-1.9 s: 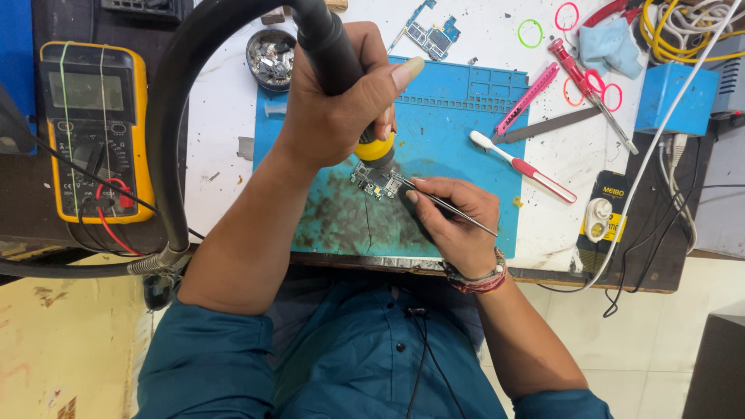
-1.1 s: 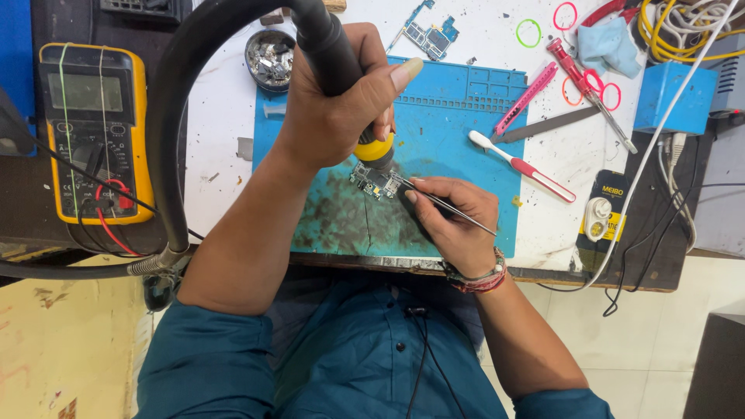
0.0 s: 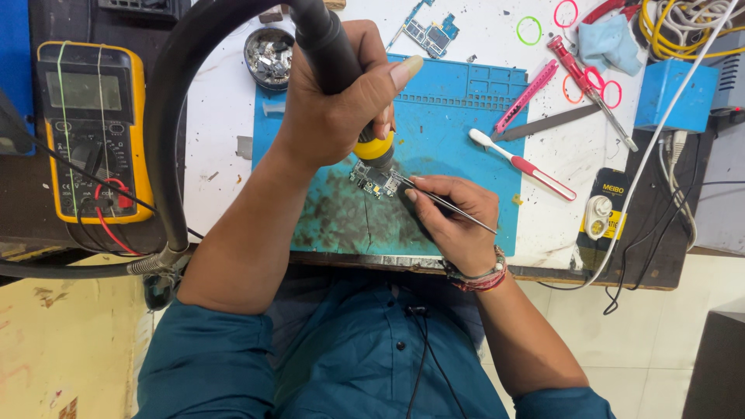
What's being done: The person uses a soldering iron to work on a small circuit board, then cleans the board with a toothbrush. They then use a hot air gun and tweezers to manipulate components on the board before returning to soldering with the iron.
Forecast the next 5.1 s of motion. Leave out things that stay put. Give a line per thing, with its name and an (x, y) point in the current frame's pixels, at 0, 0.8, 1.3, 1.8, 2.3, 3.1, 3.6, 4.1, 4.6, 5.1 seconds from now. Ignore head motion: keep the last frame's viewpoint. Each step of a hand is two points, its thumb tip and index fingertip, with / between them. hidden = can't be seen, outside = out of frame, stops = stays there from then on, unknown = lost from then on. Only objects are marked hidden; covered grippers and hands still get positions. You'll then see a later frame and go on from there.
black and yellow hot air gun: (341, 81) (329, 81) (242, 279) outside outside outside stops
metal tweezers: (449, 206) (460, 200) (457, 193) (451, 192) (453, 192) (449, 196) (446, 199) (446, 200) (447, 199) (474, 181)
left hand: (407, 69)/(373, 95) (391, 65)/(360, 88) (132, 220)/(210, 205) outside/(2, 181) outside/(57, 190) (376, 211)/(363, 140) (374, 204)/(361, 138) (373, 206)/(362, 138) (374, 206)/(363, 139) (385, 206)/(358, 138)
right hand: (413, 194)/(417, 180) (426, 184)/(430, 172) (426, 184)/(433, 172) (422, 192)/(428, 180) (425, 191)/(432, 179) (421, 192)/(424, 182) (412, 192)/(417, 184) (410, 193)/(416, 185) (416, 190)/(421, 183) (455, 212)/(488, 171)

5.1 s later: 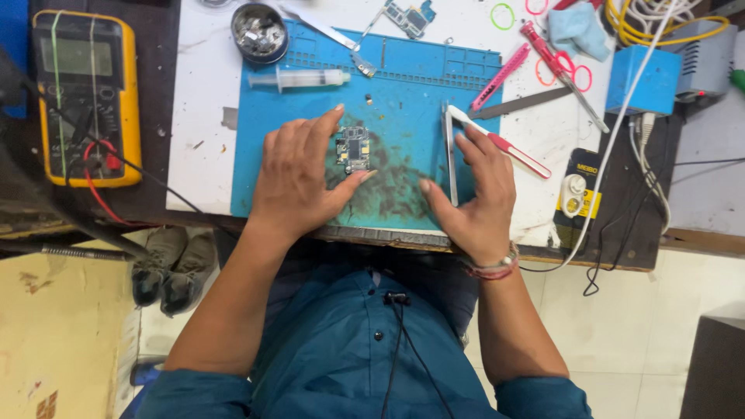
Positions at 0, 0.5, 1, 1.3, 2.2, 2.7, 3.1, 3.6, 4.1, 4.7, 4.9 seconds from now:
metal tweezers: (451, 157) (446, 139) stops
green soldering iron: hidden hidden (616, 211) (442, 185) (428, 184) stops
left hand: (364, 176)/(338, 105) (354, 178)/(343, 112) (346, 175)/(349, 111) (348, 174)/(343, 112) (345, 175)/(349, 128) (346, 174)/(342, 159) stops
right hand: (431, 181)/(461, 139) (696, 69)/(693, 68) (611, 159)/(610, 161) (425, 173)/(429, 164) (403, 171)/(408, 170) stops

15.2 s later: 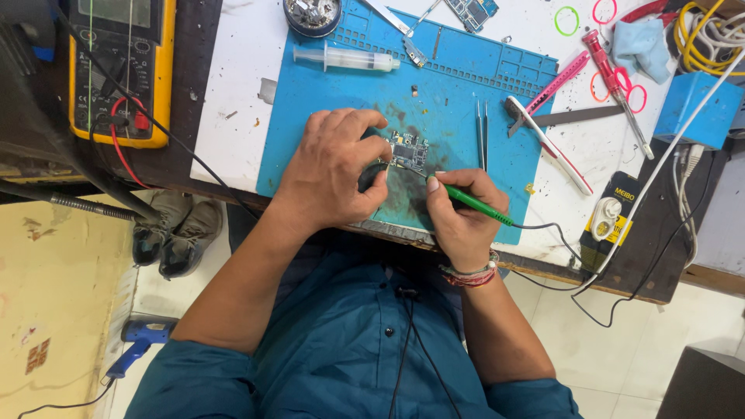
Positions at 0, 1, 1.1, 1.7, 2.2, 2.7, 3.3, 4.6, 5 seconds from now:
small circuit board: (404, 151) (418, 156) (418, 159) (409, 162) stops
green soldering iron: (460, 196) (490, 191) (491, 191) (478, 192) (461, 198) stops
left hand: (383, 176)/(382, 160) (384, 168)/(399, 134) (402, 181)/(390, 136) (405, 196)/(399, 136) (402, 196)/(391, 145) stops
right hand: (435, 178)/(441, 179) (480, 175)/(484, 170) (484, 175)/(486, 169) (464, 176)/(470, 170) (437, 178)/(445, 180) stops

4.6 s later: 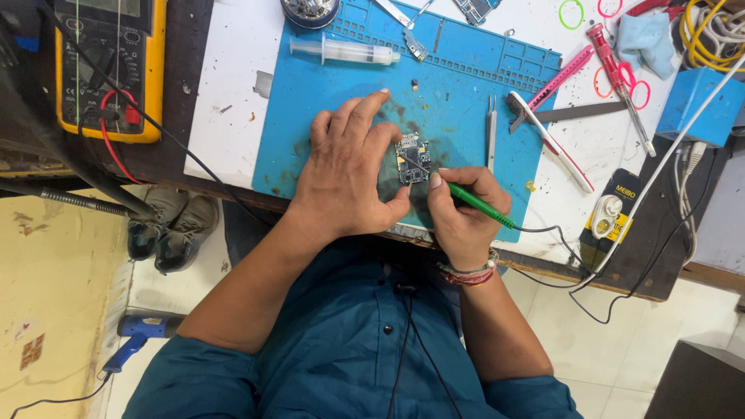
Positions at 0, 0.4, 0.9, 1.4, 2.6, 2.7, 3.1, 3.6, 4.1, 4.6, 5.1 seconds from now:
green soldering iron: (462, 194) (461, 194) (462, 194) (461, 194) (464, 194) (466, 194) (467, 194) (502, 187) (502, 183) (500, 184) (477, 185)
left hand: (403, 193)/(392, 139) (402, 193)/(391, 140) (403, 192)/(392, 138) (402, 193)/(391, 139) (403, 192)/(391, 138) (402, 193)/(391, 139) (403, 193)/(391, 138) (396, 176)/(422, 130) (404, 186)/(393, 145) (408, 201)/(405, 140) (404, 189)/(391, 136)
right hand: (437, 174)/(445, 175) (436, 174)/(444, 176) (438, 174)/(445, 176) (437, 173)/(444, 174) (439, 174)/(446, 175) (440, 174)/(447, 175) (445, 174)/(453, 176) (500, 174)/(504, 166) (497, 171)/(500, 157) (494, 171)/(498, 158) (457, 169)/(465, 165)

